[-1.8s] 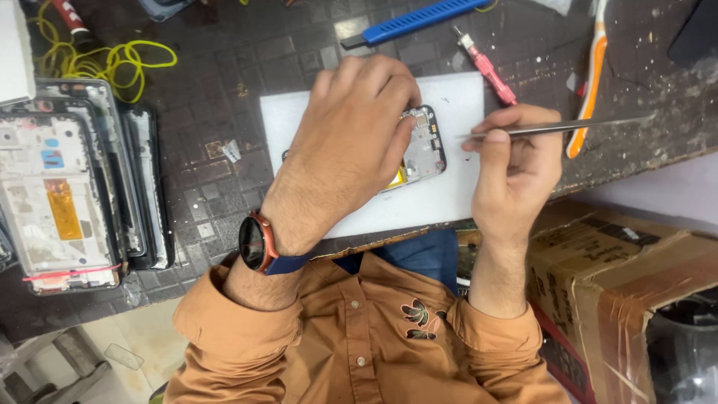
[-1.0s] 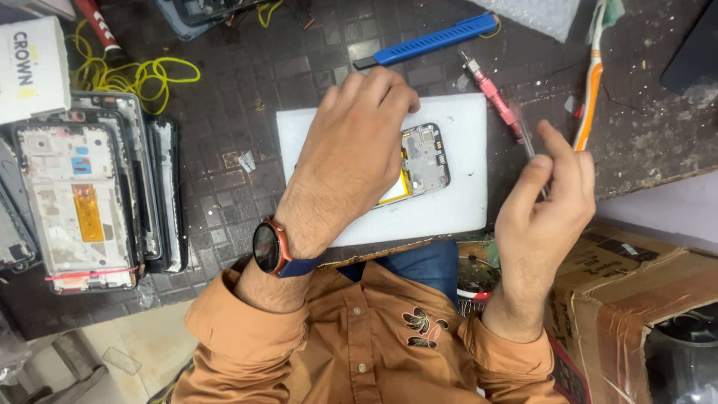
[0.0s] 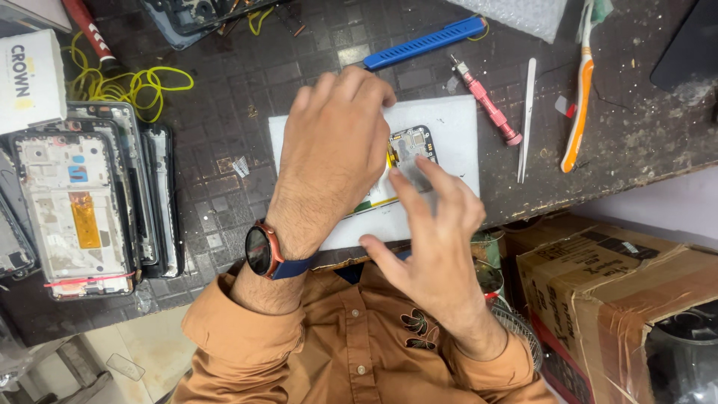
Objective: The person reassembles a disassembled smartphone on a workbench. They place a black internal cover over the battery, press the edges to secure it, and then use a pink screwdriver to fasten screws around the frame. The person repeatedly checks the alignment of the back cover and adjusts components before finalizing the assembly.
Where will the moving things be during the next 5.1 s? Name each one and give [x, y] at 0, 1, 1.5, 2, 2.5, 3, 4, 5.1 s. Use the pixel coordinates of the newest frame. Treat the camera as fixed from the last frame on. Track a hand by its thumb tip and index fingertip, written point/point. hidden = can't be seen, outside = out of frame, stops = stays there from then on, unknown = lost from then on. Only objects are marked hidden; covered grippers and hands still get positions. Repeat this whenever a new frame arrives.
black internal cover frame: [213, 10] [213, 10] [213, 10] [213, 10] outside outside outside hidden
left hand: [376, 119]/[383, 103] [366, 130]/[377, 103] [362, 126]/[373, 94] [364, 127]/[367, 100] [365, 130]/[367, 94] [364, 126]/[369, 96] [375, 129]/[370, 96] [365, 127]/[372, 97]
right hand: [365, 241]/[395, 178] [413, 212]/[426, 147] [401, 104]/[390, 56] unknown

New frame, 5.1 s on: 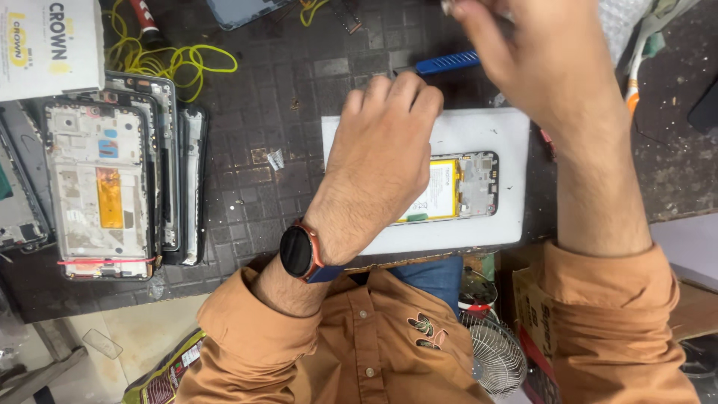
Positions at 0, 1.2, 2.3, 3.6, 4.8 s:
small camera module: [448, 7] [502, 168] [490, 166] stops
right hand: [487, 21]/[477, 7] [506, 175]/[520, 169] [488, 181]/[501, 162] [491, 168]/[494, 152] [493, 173]/[497, 158]

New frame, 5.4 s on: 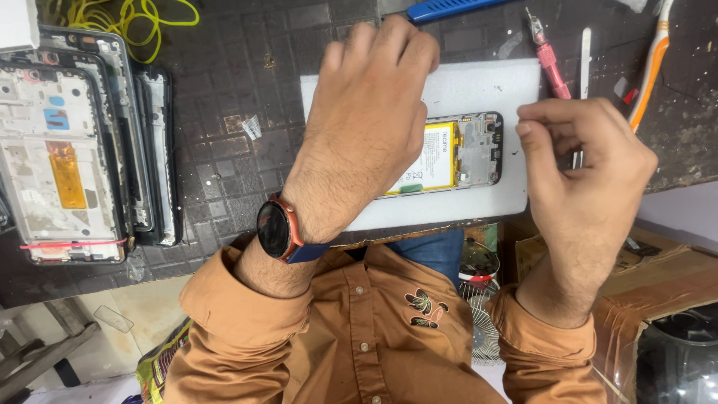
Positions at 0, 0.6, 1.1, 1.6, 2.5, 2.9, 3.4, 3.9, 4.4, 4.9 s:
small black phone component: hidden hidden hidden hidden [565, 139] [552, 168] [570, 196] [536, 186] [481, 182] [480, 181]
left hand: [405, 100]/[420, 58] [396, 93]/[411, 49] [390, 93]/[402, 49] [396, 93]/[410, 46] [400, 99]/[420, 72] [407, 97]/[425, 72] [409, 97]/[421, 79] [401, 97]/[416, 82] [407, 94]/[416, 82] [411, 91]/[414, 83]
right hand: [524, 118]/[531, 105] [441, 5]/outside unknown

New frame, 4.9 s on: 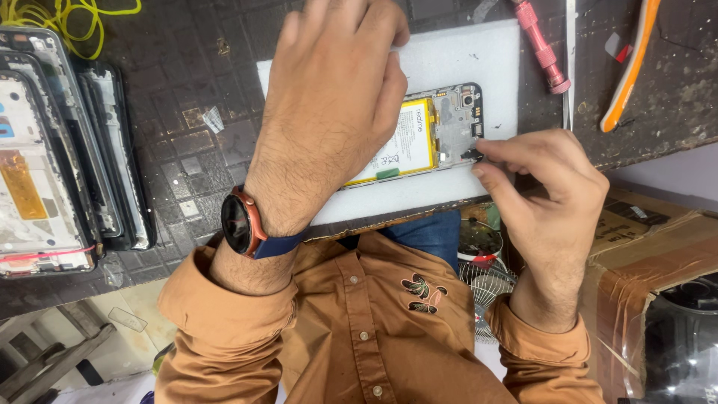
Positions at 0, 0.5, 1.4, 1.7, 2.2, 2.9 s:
left hand: [384, 59]/[386, 48] [393, 56]/[393, 41] [394, 56]/[394, 41] [396, 54]/[396, 38] [386, 63]/[386, 43] [395, 64]/[388, 36]
right hand: [480, 167]/[488, 143] [480, 164]/[485, 154] [489, 162]/[492, 142] [492, 156]/[491, 152] [496, 163]/[499, 151] [501, 155]/[506, 151]

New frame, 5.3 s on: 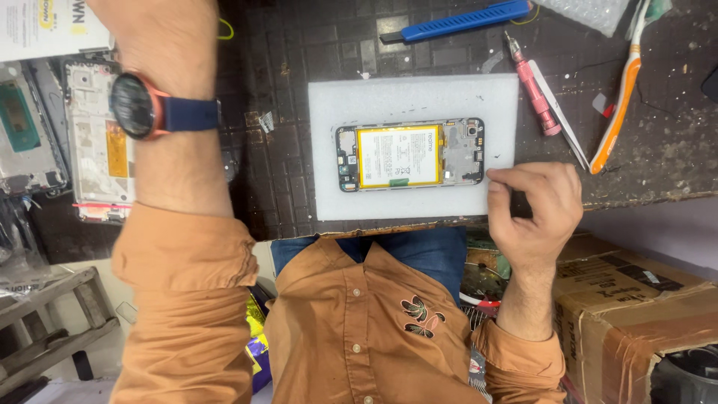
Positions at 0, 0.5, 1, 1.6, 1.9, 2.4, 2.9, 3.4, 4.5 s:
thin orange flex cable: hidden hidden hidden [353, 46] [346, 39] [261, 41] hidden hidden hidden

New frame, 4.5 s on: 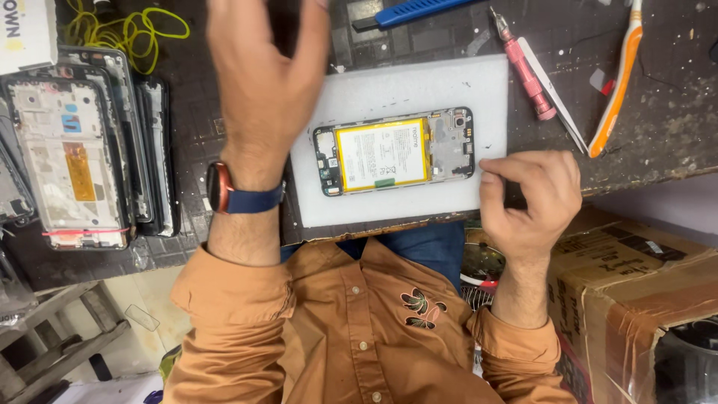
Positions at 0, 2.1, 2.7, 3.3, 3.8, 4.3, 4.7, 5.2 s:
black internal cover frame: hidden hidden [380, 84] [412, 176] [411, 187] [425, 167] [433, 169] [450, 151]
left hand: [317, 3]/outside [365, 1]/outside [342, 12]/outside [388, 139]/[414, 158] [386, 161]/[426, 139] [380, 112]/[420, 76] [395, 122]/[417, 86] [410, 99]/[423, 61]
right hand: [491, 170]/[491, 165] outside [378, 104]/[403, 99] [466, 203]/[457, 96] [448, 234]/[453, 124] [459, 215]/[495, 104] [468, 223]/[508, 107] [494, 215]/[521, 94]

